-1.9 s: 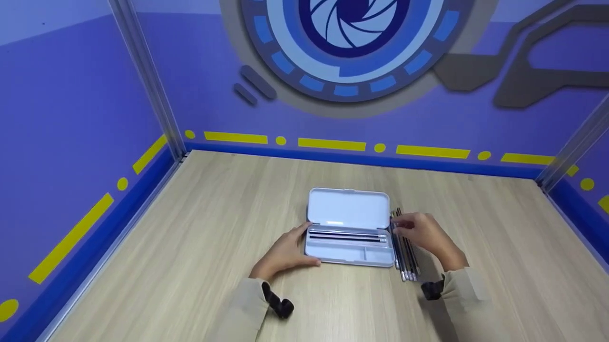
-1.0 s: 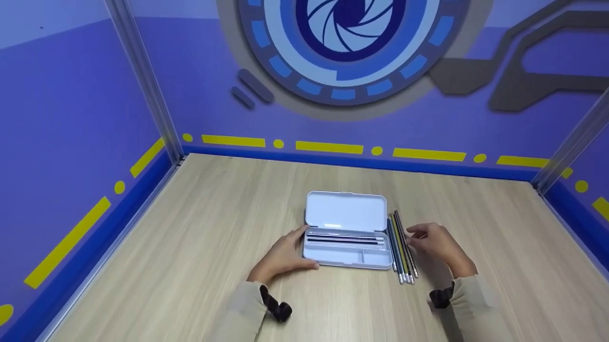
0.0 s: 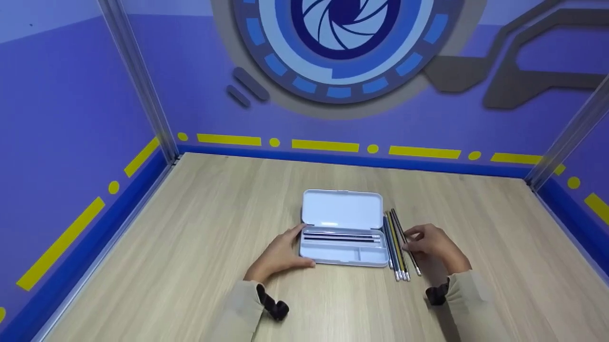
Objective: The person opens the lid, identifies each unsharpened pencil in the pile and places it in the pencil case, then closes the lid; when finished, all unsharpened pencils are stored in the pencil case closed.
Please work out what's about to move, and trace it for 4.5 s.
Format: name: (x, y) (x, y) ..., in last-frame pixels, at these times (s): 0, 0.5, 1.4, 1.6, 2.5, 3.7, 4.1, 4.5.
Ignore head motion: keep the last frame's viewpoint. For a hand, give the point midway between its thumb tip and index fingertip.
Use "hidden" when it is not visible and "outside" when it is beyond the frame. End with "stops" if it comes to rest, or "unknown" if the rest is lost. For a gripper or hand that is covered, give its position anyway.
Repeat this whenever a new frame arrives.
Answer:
dark unsharpened pencil: (406, 242) (408, 243) (405, 235) (402, 230) (386, 217) (352, 226) (346, 232) (342, 236)
right hand: (406, 245) (408, 246) (407, 237) (405, 234) (390, 222) (358, 230) (353, 234) (351, 240)

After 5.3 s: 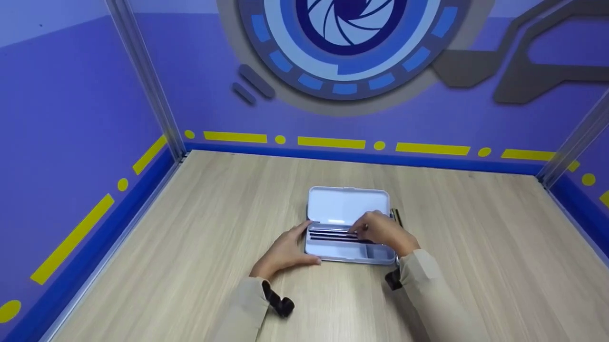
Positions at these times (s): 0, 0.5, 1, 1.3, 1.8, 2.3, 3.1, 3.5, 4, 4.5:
right hand: (357, 238) (358, 236) (367, 231) (375, 229) (392, 229) (405, 235) (409, 244) stops

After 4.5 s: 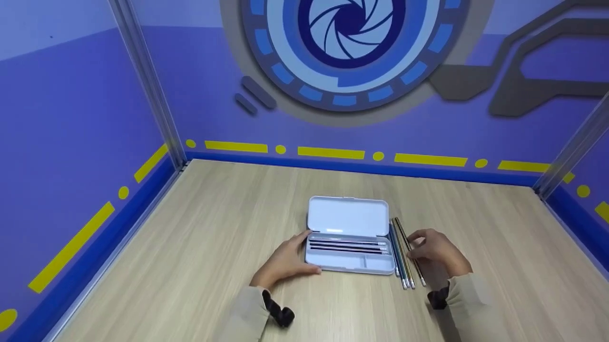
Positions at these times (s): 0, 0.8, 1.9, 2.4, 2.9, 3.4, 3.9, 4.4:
dark unsharpened pencil: (410, 252) (413, 251) (406, 230) (389, 221) (368, 223) (355, 232) (349, 238) (348, 242)
right hand: (412, 252) (413, 252) (408, 232) (392, 224) (370, 227) (358, 234) (356, 240) (353, 243)

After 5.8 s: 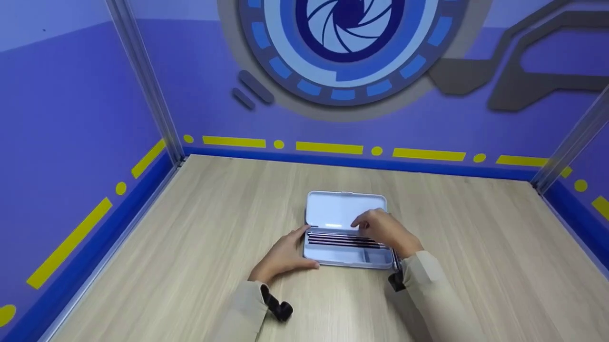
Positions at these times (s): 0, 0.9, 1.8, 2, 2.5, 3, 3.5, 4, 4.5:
gold unsharpened pencil: (401, 249) (401, 249) (401, 249) (402, 248) (408, 246) (409, 245) (404, 226) (388, 214) (368, 216)
right hand: (358, 234) (396, 231) (403, 245) (405, 244) (407, 245) (408, 243) (406, 226) (390, 217) (369, 220)

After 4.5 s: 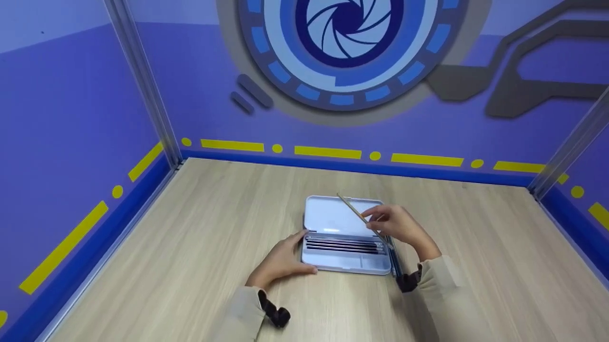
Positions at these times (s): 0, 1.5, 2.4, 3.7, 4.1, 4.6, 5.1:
gold unsharpened pencil: (366, 221) (344, 239) stops
right hand: (367, 225) (347, 243) (349, 244) (367, 217) (367, 204) (356, 201) (352, 205)

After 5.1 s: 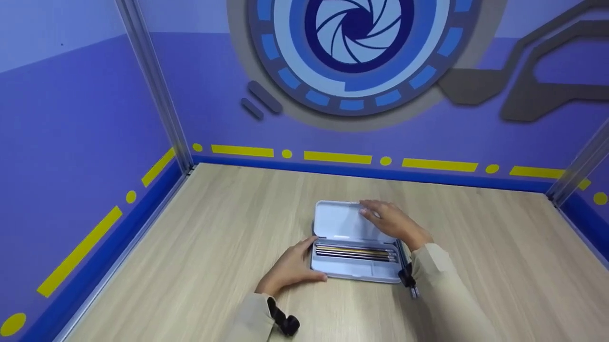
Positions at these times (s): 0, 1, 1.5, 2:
pale blue hinged pencil case: (356, 241) (356, 249) (356, 258) (356, 258)
right hand: (362, 211) (367, 227) (368, 246) (364, 264)

